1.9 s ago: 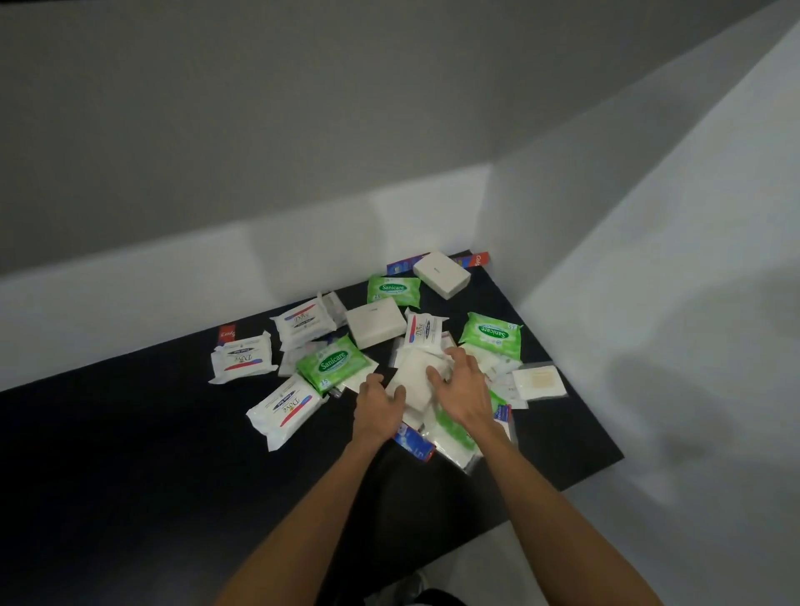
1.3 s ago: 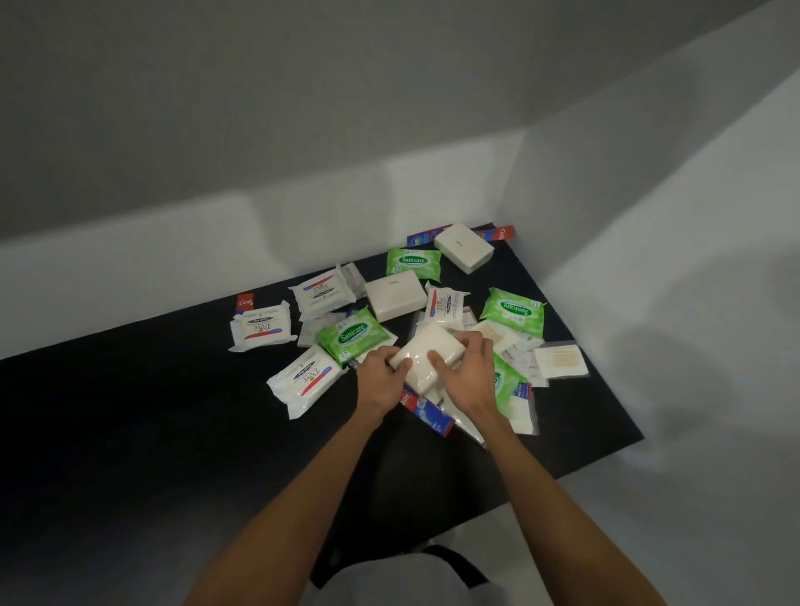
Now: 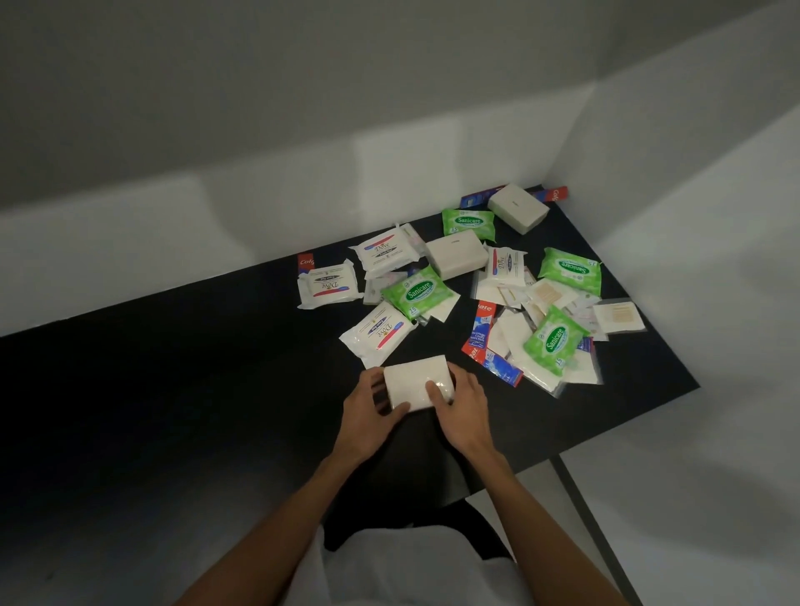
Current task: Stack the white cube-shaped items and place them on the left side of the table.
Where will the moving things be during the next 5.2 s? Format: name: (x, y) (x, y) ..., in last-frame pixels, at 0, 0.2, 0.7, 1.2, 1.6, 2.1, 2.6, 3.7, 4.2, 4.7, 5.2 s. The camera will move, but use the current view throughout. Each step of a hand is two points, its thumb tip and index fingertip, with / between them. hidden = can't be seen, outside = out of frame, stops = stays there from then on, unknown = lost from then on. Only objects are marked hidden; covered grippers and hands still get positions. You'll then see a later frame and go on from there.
white wrapped tissue block: (456, 254) (456, 254) (456, 254) (457, 254) (466, 275) (482, 291) (480, 293) (422, 375) (432, 375) (405, 372) (359, 374)
left hand: (408, 408)/(387, 373) (408, 394)/(379, 360) (452, 292)/(444, 271) (458, 282)/(440, 234) (471, 300)/(453, 250) (493, 304)/(481, 261) (475, 279)/(468, 277) (399, 368)/(394, 367) (411, 369)/(409, 371) (384, 365)/(378, 371) (333, 366)/(329, 372)
right hand: (433, 383)/(450, 364) (440, 375)/(455, 356) (487, 278)/(492, 259) (482, 283)/(474, 245) (486, 303)/(484, 269) (496, 314)/(497, 277) (498, 290)/(510, 268) (446, 363)/(449, 352) (457, 363)/(457, 357) (429, 357)/(433, 354) (383, 355)/(384, 351)

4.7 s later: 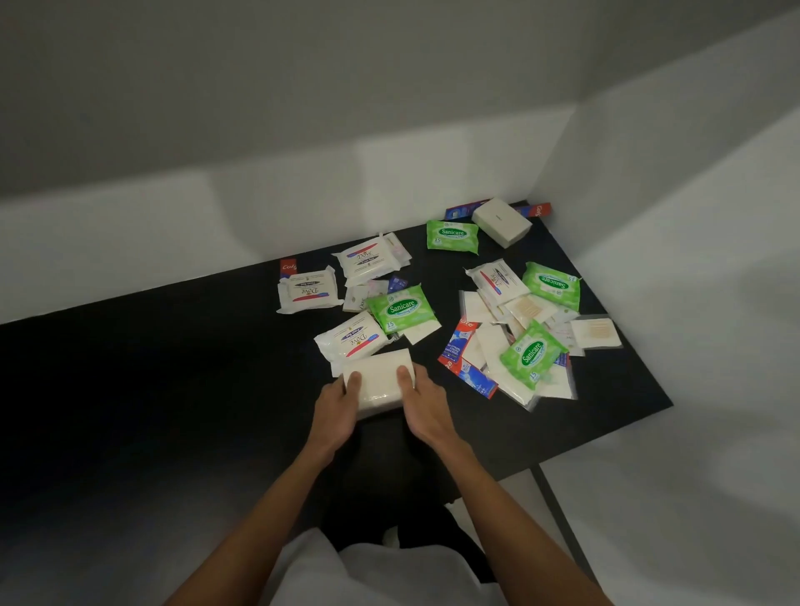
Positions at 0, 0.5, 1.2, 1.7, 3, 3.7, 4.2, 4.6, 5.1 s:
white wrapped tissue block: (379, 380) (332, 381) (328, 387) stops
white wrapped tissue block: (501, 221) (501, 221) (501, 221) (501, 221) (524, 255) (525, 279) (449, 321) (364, 362) (332, 371)
left hand: (356, 372)/(352, 379) (305, 371)/(303, 378) (388, 304)/(385, 293) (511, 273)/(509, 265) (546, 260)/(501, 229) (536, 260)/(513, 249) (442, 316)/(426, 304) (352, 363)/(324, 346) (320, 373)/(288, 362)
right hand: (401, 366)/(407, 363) (354, 362)/(358, 358) (474, 317)/(469, 313) (529, 269)/(536, 256) (574, 235)/(556, 250) (568, 266)/(579, 261) (477, 314)/(495, 299) (382, 368)/(401, 339) (342, 374)/(363, 347)

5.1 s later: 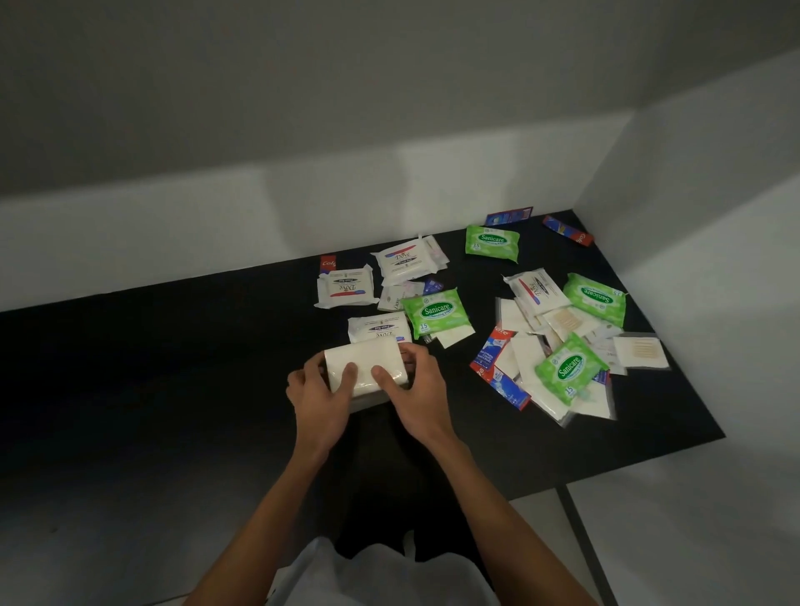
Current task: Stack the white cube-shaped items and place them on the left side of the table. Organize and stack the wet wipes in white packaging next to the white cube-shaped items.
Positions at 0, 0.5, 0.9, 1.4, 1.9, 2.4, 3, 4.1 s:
white wrapped tissue block: (365, 366) (363, 364) (362, 362) (374, 353) stops
white wet wipes pack: (380, 329) (380, 329) (380, 329) (380, 329) (381, 330) (376, 304) (434, 276) (429, 367)
left hand: (354, 366)/(324, 353) (353, 361)/(348, 361) (350, 360)/(355, 364) (339, 329)/(337, 325) (365, 323)/(352, 322) (364, 307)/(351, 289) (415, 294)/(398, 274) (410, 390)/(390, 333)
right hand: (375, 370)/(397, 345) (395, 357)/(397, 348) (397, 355)/(399, 346) (415, 337)/(419, 336) (397, 338)/(412, 339) (401, 309)/(406, 299) (452, 272)/(483, 259) (442, 354)/(451, 344)

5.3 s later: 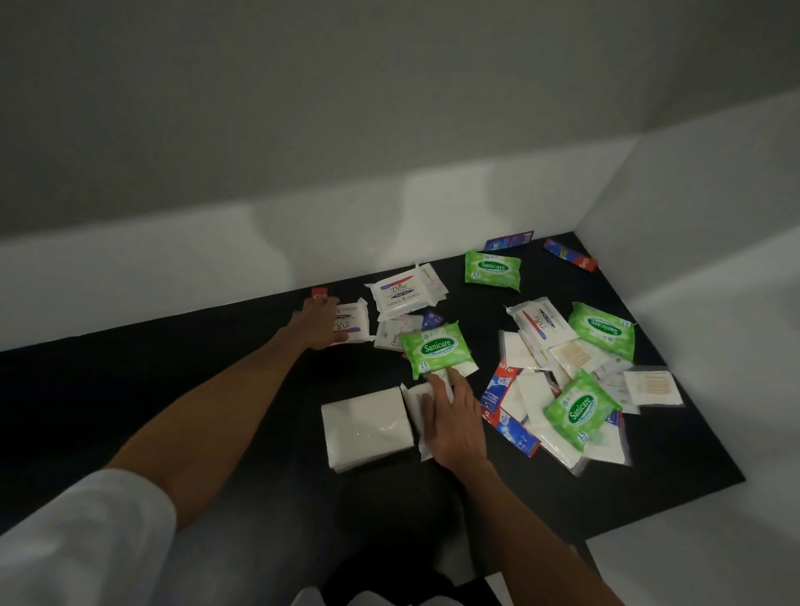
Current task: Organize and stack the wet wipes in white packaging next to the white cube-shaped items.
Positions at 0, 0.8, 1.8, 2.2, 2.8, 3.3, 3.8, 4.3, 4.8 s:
white wet wipes pack: (349, 321) (369, 325) (455, 385) (434, 413) stops
white wet wipes pack: (401, 292) (401, 292) (401, 292) (401, 292) (401, 292) (401, 292) (403, 291) (402, 293) (434, 282)
left hand: (346, 340)/(335, 302) (374, 322)/(356, 305) (397, 381)/(385, 377) (391, 405)/(383, 384) (397, 389)/(380, 400) (398, 319)/(386, 327) (401, 296)/(361, 302) (411, 299)/(374, 306) (437, 288)/(420, 273)
right hand: (426, 396)/(432, 374) (446, 377)/(455, 359) (471, 374)/(476, 368) (447, 394)/(453, 390) (446, 394)/(454, 392) (468, 384)/(468, 385) (514, 395)/(514, 363) (510, 402)/(514, 363) (508, 399)/(511, 363)

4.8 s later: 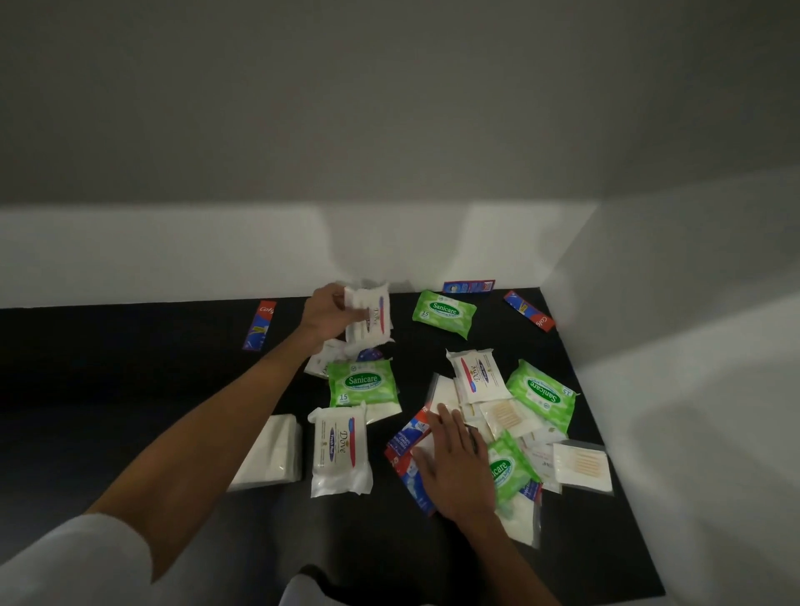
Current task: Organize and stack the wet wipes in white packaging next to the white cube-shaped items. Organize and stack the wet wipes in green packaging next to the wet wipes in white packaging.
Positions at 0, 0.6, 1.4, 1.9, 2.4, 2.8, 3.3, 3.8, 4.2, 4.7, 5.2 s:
white wet wipes pack: (368, 314) (376, 360) (341, 435) (336, 442) stops
green wet wipes pack: (362, 381) (362, 381) (362, 381) (362, 381) (362, 381) (362, 381) (366, 381) (382, 341) (339, 329) (358, 344) (382, 375)
flat white packet in clear plastic: (382, 410) (382, 410) (382, 410) (382, 410) (382, 410) (382, 410) (382, 410) (382, 410) (371, 387) (417, 372) (461, 376)
left hand: (367, 320)/(354, 303) (364, 345)/(366, 337) (297, 398)/(292, 422) (300, 399)/(296, 422) (303, 384)/(297, 408) (348, 366)/(346, 346) (350, 388)/(352, 366) (372, 331)/(373, 322) (326, 312)/(329, 310) (342, 323)/(343, 323) (367, 348)/(362, 342)
right hand: (417, 448)/(433, 411) (399, 365)/(398, 356) (345, 428)/(361, 417) (345, 437)/(357, 423) (363, 416)/(372, 405) (376, 381)/(385, 353) (372, 397)/(377, 363) (389, 352)/(399, 339) (380, 389)/(369, 367) (420, 408)/(405, 369) (407, 441)/(406, 409)

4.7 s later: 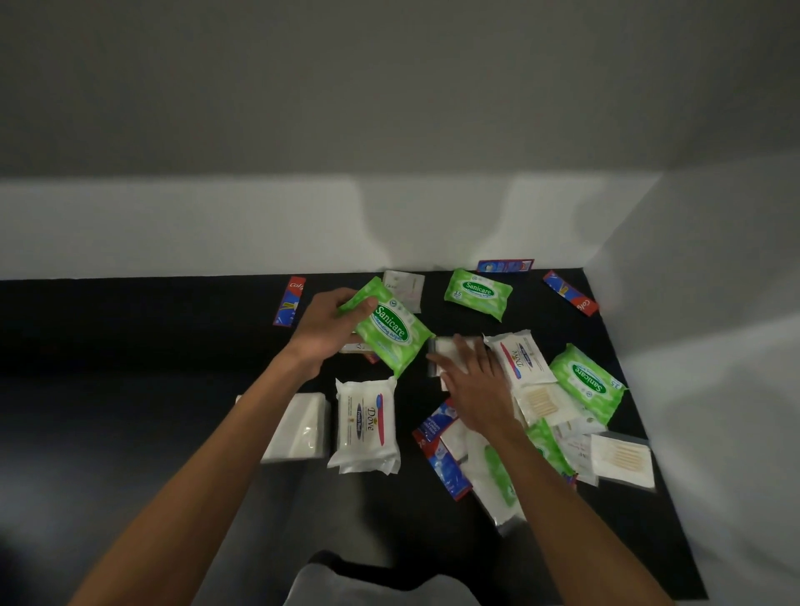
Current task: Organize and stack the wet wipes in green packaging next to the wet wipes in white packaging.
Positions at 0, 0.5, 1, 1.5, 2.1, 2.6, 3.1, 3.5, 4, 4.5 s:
green wet wipes pack: (389, 325) (414, 358) (453, 417) (462, 427) (456, 420) (462, 427) stops
green wet wipes pack: (545, 447) (547, 467) (605, 482) (597, 478) (597, 478) (597, 478) (598, 476) (596, 478) (564, 450) (467, 423)
flat white packet in clear plastic: (448, 354) (494, 359) stops
left hand: (373, 302)/(373, 302) (398, 329)/(393, 322) (457, 390)/(451, 381) (464, 409)/(449, 380) (455, 451)/(450, 395) (498, 432)/(494, 398) (590, 471)/(563, 460) (586, 487)/(566, 460) (556, 445)/(544, 422) (457, 427)/(440, 408)
right hand: (450, 391)/(436, 351) (436, 424)/(436, 391) (500, 410)/(493, 379) (469, 429)/(478, 411) (464, 432)/(471, 408) (528, 422)/(527, 407) (619, 488)/(630, 456) (610, 506)/(626, 469) (582, 463)/(595, 451) (480, 438)/(493, 429)

